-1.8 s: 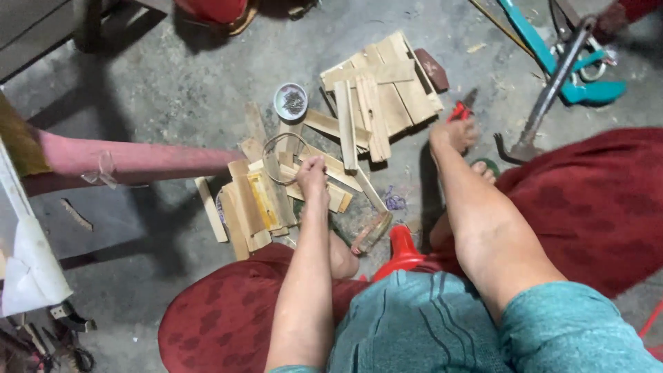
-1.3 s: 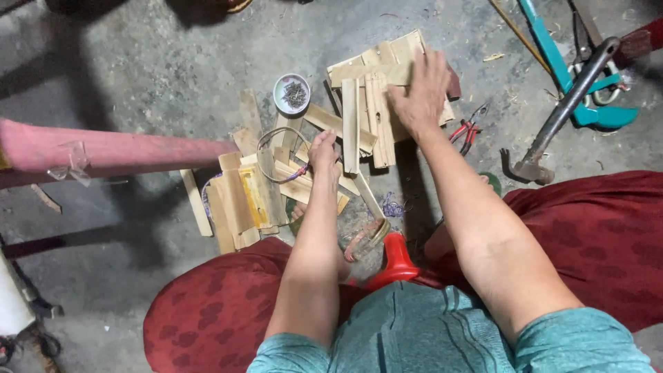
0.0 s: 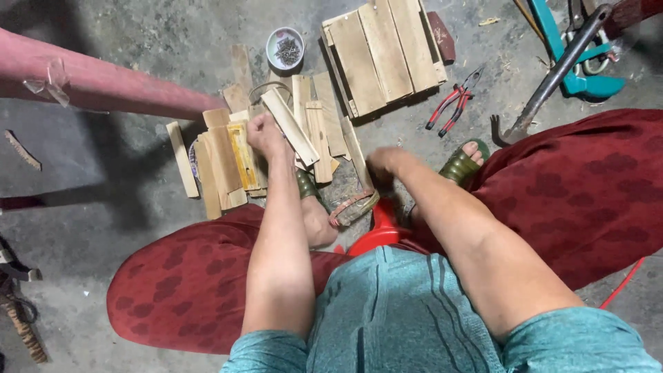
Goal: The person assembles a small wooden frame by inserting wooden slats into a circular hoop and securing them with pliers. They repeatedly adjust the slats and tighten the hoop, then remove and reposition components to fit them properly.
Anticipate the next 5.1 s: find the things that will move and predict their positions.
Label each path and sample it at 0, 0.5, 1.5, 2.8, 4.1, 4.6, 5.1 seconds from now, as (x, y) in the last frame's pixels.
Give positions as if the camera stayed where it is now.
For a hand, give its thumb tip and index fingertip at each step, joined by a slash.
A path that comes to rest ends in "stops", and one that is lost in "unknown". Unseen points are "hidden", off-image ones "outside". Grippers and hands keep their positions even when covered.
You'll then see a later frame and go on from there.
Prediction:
hoop wrapped with red string: (353, 208) (348, 182) (401, 65) (497, 149) (454, 64) (439, 55) (413, 70)
flat wooden slat: (355, 151) (351, 144) (432, 26) outside (339, 33) (326, 41) (288, 34)
left hand: (267, 111)/(266, 113) (262, 93)/(261, 96) (331, 77)/(328, 72) (383, 1)/outside (329, 21)/(342, 16) (312, 23)/(332, 27) (289, 29)/(280, 24)
right hand: (373, 169)/(376, 169) (360, 162)/(364, 159) (413, 62)/(413, 60) (482, 59)/(469, 50) (395, 129)/(394, 118) (396, 110)/(388, 92) (404, 113)/(373, 166)

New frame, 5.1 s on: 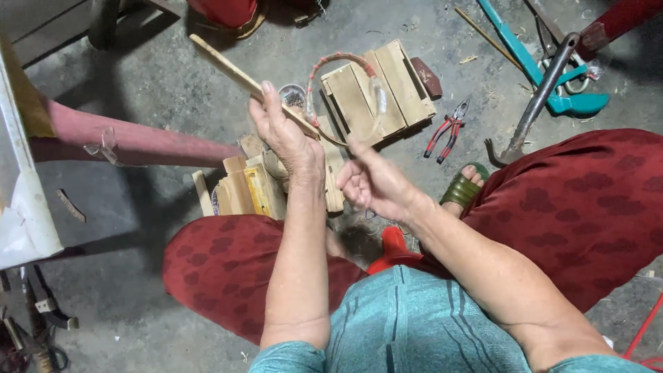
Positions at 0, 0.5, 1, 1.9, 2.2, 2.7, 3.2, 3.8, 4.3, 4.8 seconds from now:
hoop wrapped with red string: (346, 99) (380, 108) (369, 107) (373, 78) (369, 75) (352, 88) (342, 117) (334, 115) (307, 94) (348, 84)
flat wooden slat: (255, 86) (281, 80) (292, 84) (262, 96) (270, 108) (317, 147) hidden hidden hidden hidden
left hand: (261, 87)/(258, 88) (296, 88)/(283, 71) (299, 86)/(293, 78) (276, 94)/(258, 92) (279, 106)/(261, 106) (312, 157)/(309, 153) (332, 126)/(332, 115) (331, 122)/(326, 115) (316, 109)/(309, 97) (308, 89)/(300, 76)
right hand: (356, 137)/(339, 184) (340, 132)/(341, 130) (341, 138)/(345, 139) (359, 90)/(358, 103) (363, 82)/(359, 87) (354, 92)/(348, 87) (365, 111)/(359, 111) (360, 114)/(362, 93) (443, 115)/(455, 108) (434, 131)/(465, 120)

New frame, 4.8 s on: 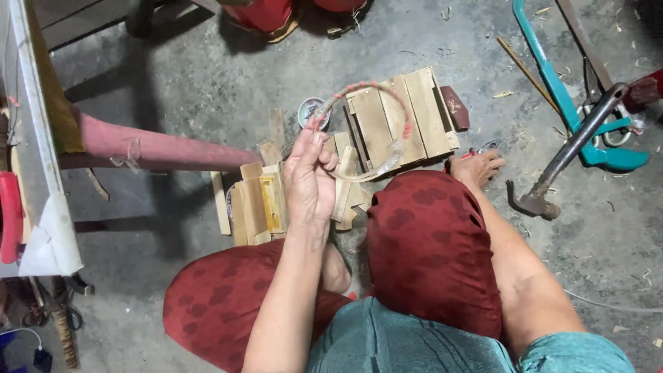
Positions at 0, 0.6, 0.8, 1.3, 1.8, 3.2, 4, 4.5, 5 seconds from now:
red-handled pliers: (474, 154) (482, 158) (493, 141) (460, 222) (389, 246) (389, 247) (395, 247) (392, 245) (383, 238)
hoop wrapped with red string: (363, 132) (352, 132) (359, 131) (378, 155) (385, 185) (394, 197) (408, 208) (388, 198) (406, 189)
left hand: (318, 136)/(313, 115) (305, 137)/(313, 126) (305, 137)/(307, 122) (320, 166)/(317, 134) (332, 179)/(332, 166) (333, 184)/(337, 167) (348, 189)/(354, 174) (328, 179)/(333, 163) (347, 183)/(349, 169)
right hand: (456, 159)/(491, 153) (485, 150)/(494, 145) (492, 136)/(502, 132) (450, 246)/(426, 193) (387, 258)/(376, 242) (388, 263)/(377, 248) (393, 260)/(383, 234) (383, 256)/(374, 233) (379, 251)/(368, 237)

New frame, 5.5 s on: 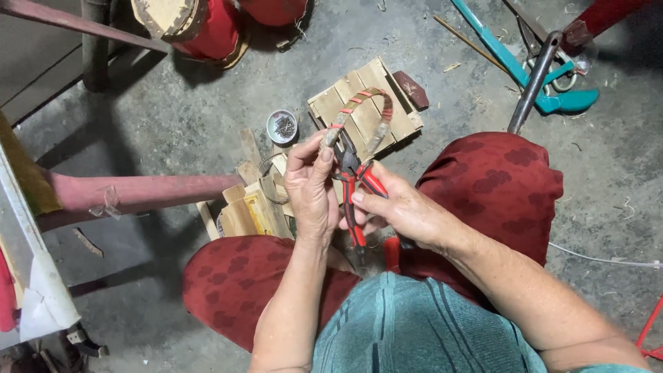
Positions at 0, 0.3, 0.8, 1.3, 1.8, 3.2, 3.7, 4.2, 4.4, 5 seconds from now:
red-handled pliers: (355, 181) (362, 178) (365, 169) (360, 177) (357, 180) (352, 183) (381, 145) (377, 154) (378, 154) (368, 140)
hoop wrapped with red string: (358, 132) (356, 131) (352, 137) (359, 137) (354, 135) (352, 156) (263, 122) (267, 135) (277, 130) (288, 115)
left hand: (330, 150)/(320, 140) (334, 148)/(324, 139) (330, 152)/(319, 142) (321, 141)/(322, 131) (321, 144)/(320, 133) (312, 141)/(315, 136) (234, 128)/(231, 124) (246, 145)/(250, 120) (276, 142)/(266, 118) (277, 133)/(274, 119)
right hand: (353, 194)/(348, 184) (356, 197)/(350, 177) (366, 192)/(366, 164) (358, 196)/(350, 177) (356, 199)/(347, 184) (355, 204)/(348, 196) (368, 155)/(370, 145) (376, 161)/(376, 156) (374, 159)/(375, 154) (360, 151)/(363, 130)

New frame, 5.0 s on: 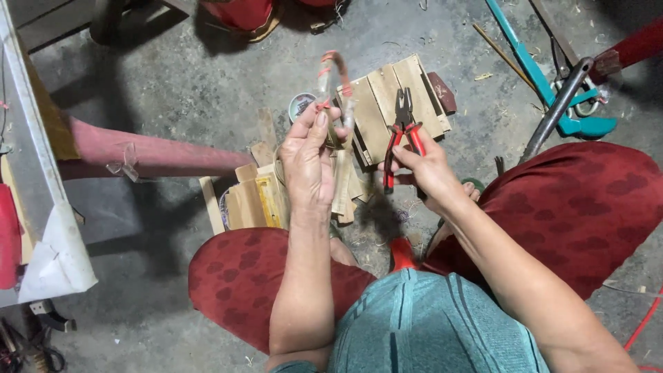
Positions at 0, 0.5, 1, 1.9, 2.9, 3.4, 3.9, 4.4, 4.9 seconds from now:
red-handled pliers: (404, 137) (390, 164) (393, 164) (416, 153) (431, 140) (405, 155) (391, 167) (393, 168) (383, 175)
hoop wrapped with red string: (335, 98) (396, 120) (400, 130) (369, 118) (361, 118) (380, 119) (389, 139) (386, 136) (378, 142)
left hand: (322, 116)/(317, 101) (341, 114)/(349, 96) (352, 118)/(360, 105) (376, 134)/(370, 113) (365, 133)/(366, 113) (332, 116)/(340, 106) (349, 127)/(360, 108) (362, 131)/(360, 116) (347, 126)/(346, 116)
right hand: (396, 147)/(399, 126) (394, 184)/(379, 158) (399, 179)/(384, 172) (434, 151)/(409, 155) (447, 138)/(420, 157) (405, 176)/(396, 155) (394, 183)/(382, 176) (392, 186)/(379, 175) (384, 189)/(381, 190)

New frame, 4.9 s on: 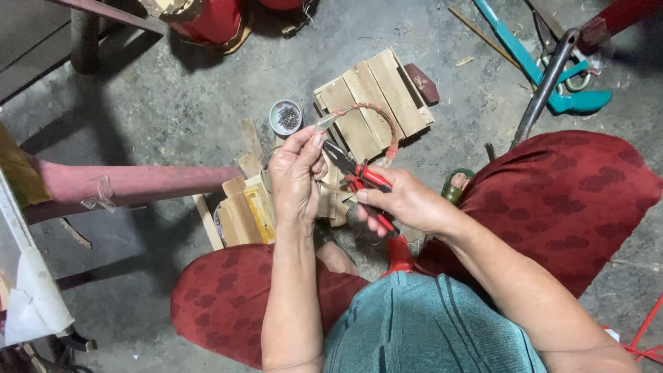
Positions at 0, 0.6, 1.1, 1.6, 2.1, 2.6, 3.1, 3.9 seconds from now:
red-handled pliers: (359, 180) (388, 156) (380, 157) (376, 149) (375, 150) (389, 130) (411, 123) (440, 116)
hoop wrapped with red string: (356, 145) (300, 134) (327, 175) stops
thin hoop with purple string: (279, 164) (279, 164) (279, 164) (279, 164) (279, 164) (279, 164) (279, 164) (227, 179)
left hand: (317, 135)/(316, 124) (269, 126)/(270, 125) (309, 163)/(291, 159) (369, 128)/(375, 122) (371, 128)/(376, 122) (372, 137)/(372, 110) (281, 179)/(268, 173) (218, 181)/(212, 174)
right hand: (361, 195)/(359, 196) (382, 155)/(382, 156) (374, 160)/(375, 160) (368, 153)/(369, 153) (356, 153)/(372, 148) (384, 129)/(396, 123) (549, 11)/(524, 19) (441, 133)/(451, 111)

